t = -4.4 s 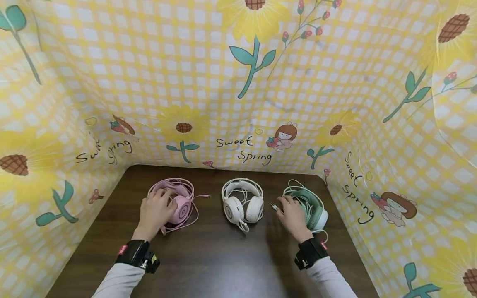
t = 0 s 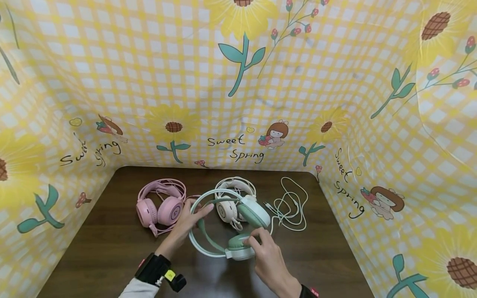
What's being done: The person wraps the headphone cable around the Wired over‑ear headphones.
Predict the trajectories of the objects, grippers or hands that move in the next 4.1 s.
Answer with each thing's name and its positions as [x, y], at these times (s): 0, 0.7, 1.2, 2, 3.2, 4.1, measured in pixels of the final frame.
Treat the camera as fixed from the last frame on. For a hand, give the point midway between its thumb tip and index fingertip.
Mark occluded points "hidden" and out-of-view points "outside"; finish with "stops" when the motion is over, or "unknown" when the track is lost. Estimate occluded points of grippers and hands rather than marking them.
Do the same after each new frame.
mint green wired over-ear headphones: [230, 224] [228, 224] [224, 221] [220, 222] stops
left hand: [199, 205] [199, 207] [191, 203] [185, 203] [181, 204] [181, 207]
right hand: [247, 247] [245, 247] [240, 241] [260, 216] [255, 216] [242, 210]

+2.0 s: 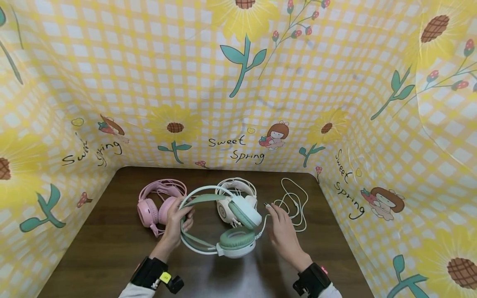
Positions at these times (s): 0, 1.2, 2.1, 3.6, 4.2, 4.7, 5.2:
right hand: [261, 216] [256, 217] [243, 210] [232, 200] [237, 195] [241, 193] [239, 197]

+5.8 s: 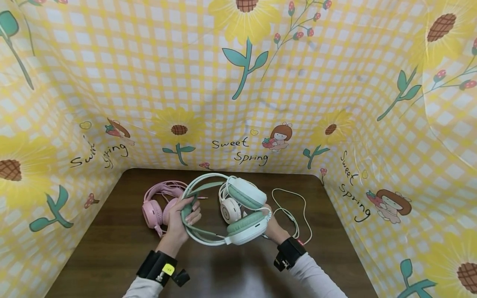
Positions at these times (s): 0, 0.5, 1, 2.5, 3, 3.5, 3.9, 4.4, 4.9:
mint green wired over-ear headphones: [226, 209] [228, 201] [224, 196] [207, 198] [204, 201] [208, 202] [212, 204] [217, 209] [223, 217]
left hand: [186, 196] [187, 189] [184, 188] [172, 193] [169, 195] [176, 195] [181, 195] [186, 198] [193, 203]
right hand: [240, 209] [230, 218] [223, 226] [231, 226] [243, 221] [242, 207] [230, 205] [234, 194] [237, 192]

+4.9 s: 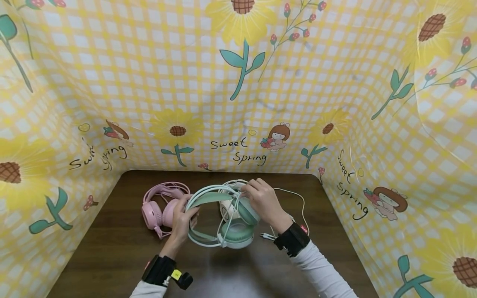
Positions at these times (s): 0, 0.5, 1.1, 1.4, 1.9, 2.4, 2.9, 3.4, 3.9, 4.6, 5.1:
mint green wired over-ear headphones: [222, 217] [224, 221] [223, 224] [221, 226] [220, 223] [218, 217] [213, 209] [210, 203] [204, 195] [201, 191] [200, 195]
left hand: [192, 203] [191, 203] [190, 204] [187, 206] [185, 204] [181, 200] [176, 197] [173, 197] [167, 196] [167, 195] [163, 197]
right hand: [235, 191] [241, 193] [250, 190] [253, 188] [253, 188] [248, 191] [248, 194] [249, 199] [247, 207] [225, 224] [221, 226]

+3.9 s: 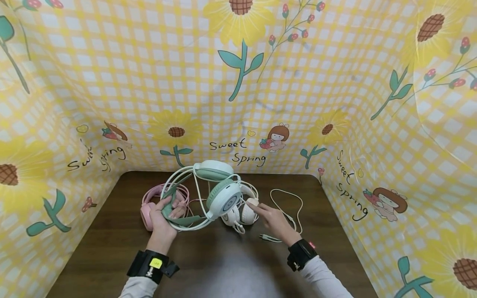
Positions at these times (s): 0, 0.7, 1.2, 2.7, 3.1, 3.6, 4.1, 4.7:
mint green wired over-ear headphones: [203, 196] [200, 192] [198, 196] [194, 199] [196, 200] [192, 200] [197, 203] [203, 205]
right hand: [246, 208] [224, 225] [219, 227] [233, 224] [240, 220] [248, 214] [250, 206] [230, 201]

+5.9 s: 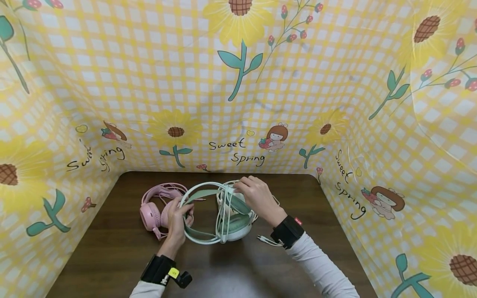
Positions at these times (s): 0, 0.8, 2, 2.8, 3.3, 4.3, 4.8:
mint green wired over-ear headphones: [216, 213] [224, 222] [220, 223] [217, 218] [214, 214] [207, 202] [205, 192]
left hand: [184, 202] [193, 206] [185, 205] [181, 203] [177, 202] [170, 198] [170, 196]
right hand: [227, 188] [236, 189] [250, 193] [256, 195] [257, 195] [256, 203] [248, 213]

